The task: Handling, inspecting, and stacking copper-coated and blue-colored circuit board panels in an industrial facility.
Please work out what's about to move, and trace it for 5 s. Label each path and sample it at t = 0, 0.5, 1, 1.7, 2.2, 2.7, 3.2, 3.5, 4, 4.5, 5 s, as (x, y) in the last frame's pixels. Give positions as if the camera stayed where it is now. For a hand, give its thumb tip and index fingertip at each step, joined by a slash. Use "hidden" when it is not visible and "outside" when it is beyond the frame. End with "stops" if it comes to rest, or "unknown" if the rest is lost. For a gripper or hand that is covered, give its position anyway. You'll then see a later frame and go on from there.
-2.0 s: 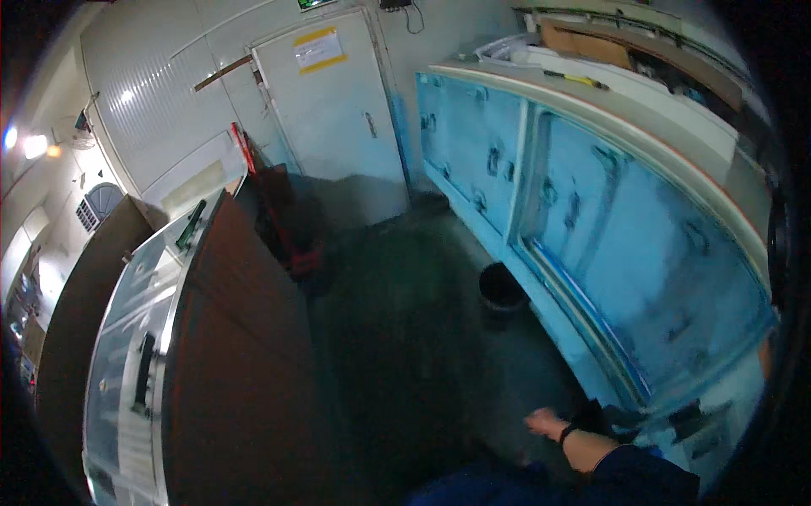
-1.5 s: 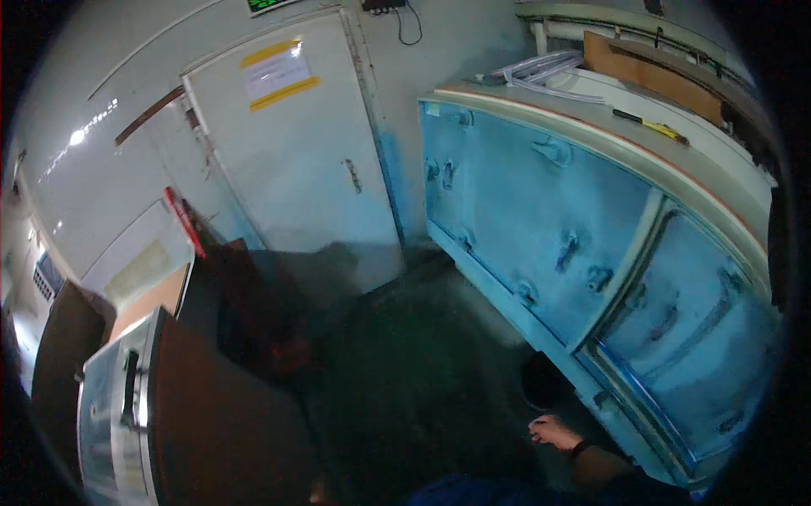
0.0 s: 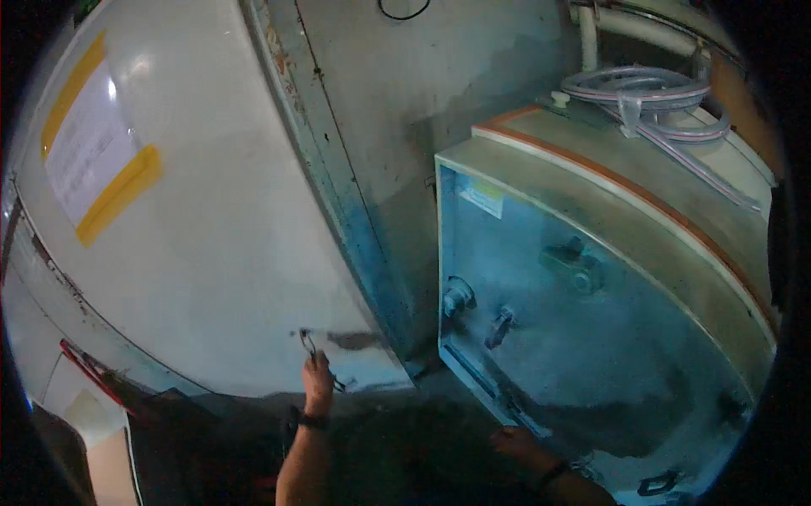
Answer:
white metal door: (190, 215) (99, 409) (99, 409) hidden hidden hidden hidden hidden hidden hidden hidden
clear plastic strip curtain: hidden (208, 216) (208, 216) (229, 168) (242, 162) hidden hidden hidden hidden hidden hidden
blue and white work glove: hidden hidden hidden hidden (246, 174) (246, 174) (246, 174) (246, 174) (246, 174) (236, 170) (217, 188)
left hand: (322, 352)/(327, 364) outside outside (216, 410)/(226, 413) (210, 360)/(218, 362) (205, 275)/(209, 277) (197, 234)/(199, 234) (208, 206)/(209, 208) (239, 187)/(240, 187) (234, 172)/(235, 171) (216, 182)/(217, 182)
right hand: (497, 438)/(494, 441) (422, 427)/(422, 429) (253, 316)/(255, 310) (215, 189)/(221, 174) (249, 144)/(250, 133) (257, 170)/(260, 163) (234, 176)/(239, 171) (240, 179)/(246, 177) (253, 186)/(257, 184) (226, 171)/(229, 169) (220, 185)/(221, 185)

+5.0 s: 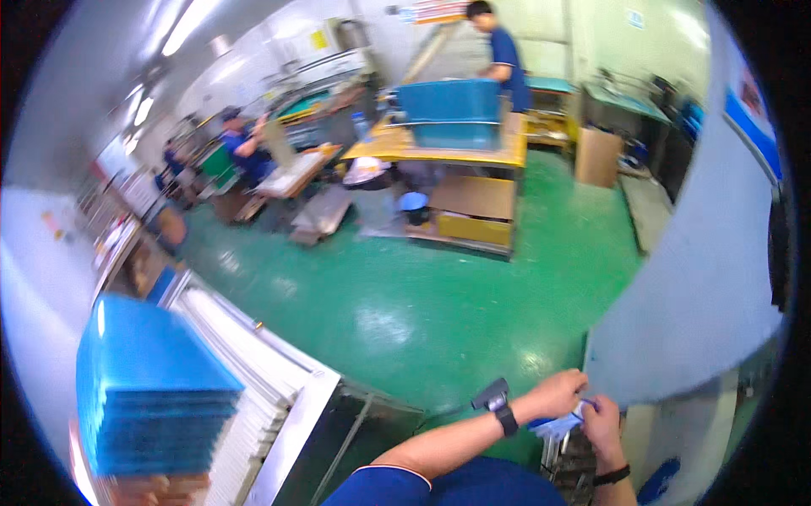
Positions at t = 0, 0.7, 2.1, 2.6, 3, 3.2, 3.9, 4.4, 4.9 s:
blue and white work glove: (560, 417) hidden (577, 383) (604, 400) (614, 433) (629, 441) hidden hidden hidden
blue and white work glove: (659, 481) (659, 481) (659, 481) (659, 481) (659, 481) (659, 481) (662, 476) (580, 433) (451, 384)
left hand: (579, 398)/(583, 393) (549, 403)/(539, 399) (580, 385)/(587, 375) (623, 383)/(639, 390) (634, 408)/(640, 422) (648, 424)/(648, 427) (605, 439)/(611, 436) (583, 442)/(575, 431) (469, 388)/(456, 377)
right hand: (579, 408)/(580, 403) (554, 387)/(549, 388) (541, 412)/(550, 417) (543, 437)/(548, 446) (557, 462)/(556, 467) (574, 469)/(570, 475) (644, 494)/(647, 493) (583, 434)/(589, 426) (461, 381)/(464, 377)

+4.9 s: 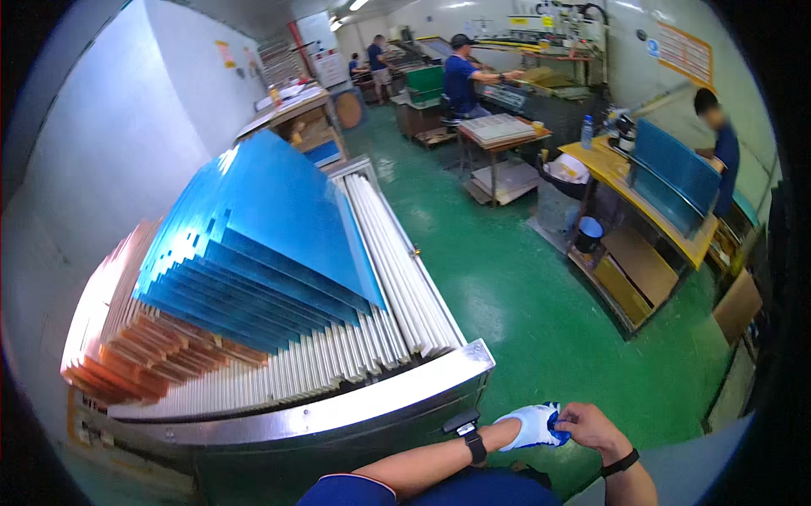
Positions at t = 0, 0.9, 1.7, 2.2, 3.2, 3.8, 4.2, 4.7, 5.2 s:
blue and white work glove: (555, 426) (569, 371) (526, 350) (546, 315) (561, 312) hidden hidden hidden hidden
stack of blue circuit board panels: (260, 240) (260, 240) (260, 240) (260, 240) (260, 240) (260, 240) (260, 240) (258, 229) (292, 200)
left hand: (564, 439)/(558, 421) (552, 375)/(542, 377) (547, 380)/(544, 379) (577, 372)/(567, 363) (552, 359)/(538, 368) (573, 326)/(558, 331) (275, 319)/(257, 310) (256, 276)/(228, 268) (287, 206)/(257, 213)
right hand: (558, 428)/(562, 425) (568, 358)/(555, 357) (540, 376)/(527, 368) (539, 334)/(534, 327) (549, 299)/(539, 303) (509, 253)/(494, 250) (404, 254)/(422, 214) (330, 254)/(333, 220) (340, 258)/(348, 229)

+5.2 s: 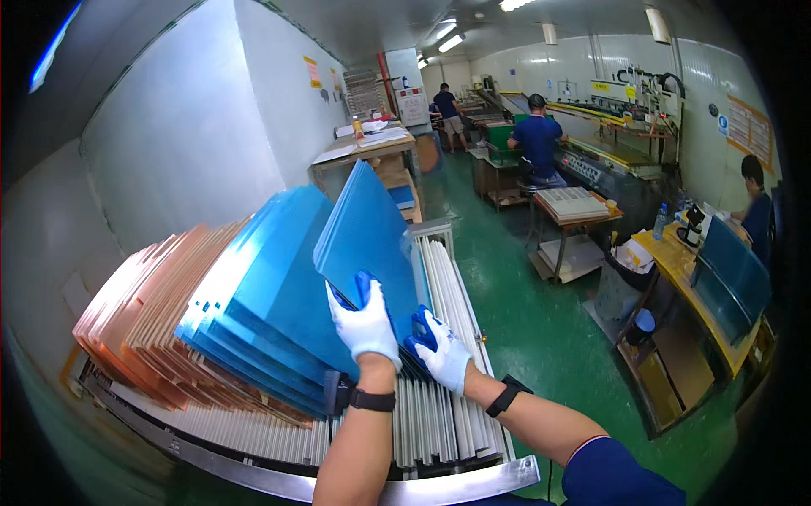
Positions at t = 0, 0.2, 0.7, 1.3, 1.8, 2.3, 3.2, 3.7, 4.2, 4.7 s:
stack of blue circuit board panels: (367, 259) (371, 257) (316, 355) (427, 382) (382, 364) (468, 355) (368, 308) (378, 299) (346, 314) (331, 335)
left hand: (371, 283)/(334, 280) (360, 277)/(351, 276) (251, 478)/(245, 462) outside (209, 390)/(187, 371) (266, 310)/(229, 282) (290, 296)/(278, 283) (230, 292)/(219, 283) (185, 412)/(169, 392) (205, 474)/(183, 446)
right hand: (414, 345)/(427, 314) (436, 347)/(443, 315) (443, 292)/(461, 253) (496, 247)/(466, 259) (492, 273)/(490, 294) (504, 276)/(488, 293) (477, 288)/(469, 289) (474, 290)/(467, 289) (460, 294)/(449, 291) (423, 292)/(413, 287)

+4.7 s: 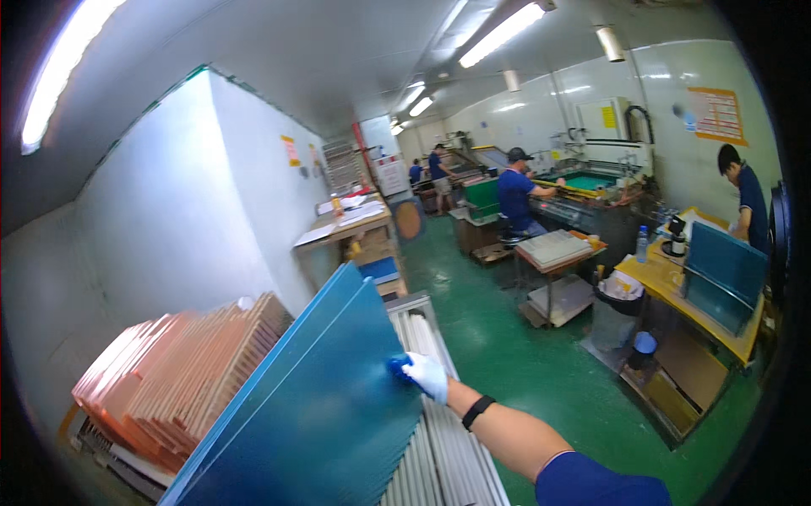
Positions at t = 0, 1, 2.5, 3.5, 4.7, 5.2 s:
stack of blue circuit board panels: (317, 411) (305, 439) (543, 340) (471, 254) (384, 298) (375, 294)
left hand: outside/(184, 500) outside (500, 354)/(500, 364) (427, 276)/(426, 289) (372, 289)/(372, 296) (385, 303)/(388, 308)
right hand: (397, 368)/(388, 364) (412, 373)/(404, 378) (594, 324)/(596, 332) (488, 222)/(485, 227) (391, 276)/(389, 279) (386, 261)/(387, 262)

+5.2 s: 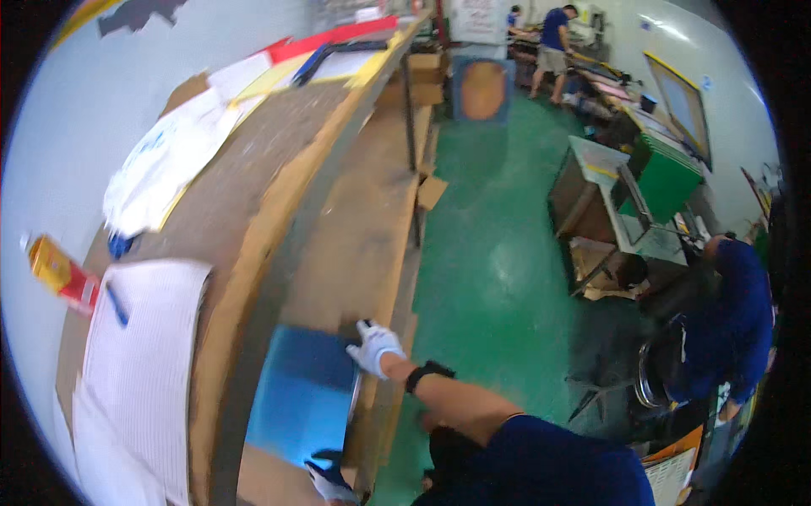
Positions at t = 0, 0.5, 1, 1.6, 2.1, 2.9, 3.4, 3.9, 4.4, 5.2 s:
stack of blue circuit board panels: (304, 395) (303, 379) (252, 448) stops
left hand: (302, 470)/(312, 464) (328, 436)/(345, 431) (388, 496)/(381, 490) unknown
right hand: (338, 357)/(352, 337) (338, 362)/(343, 342) (380, 424)/(378, 416) unknown

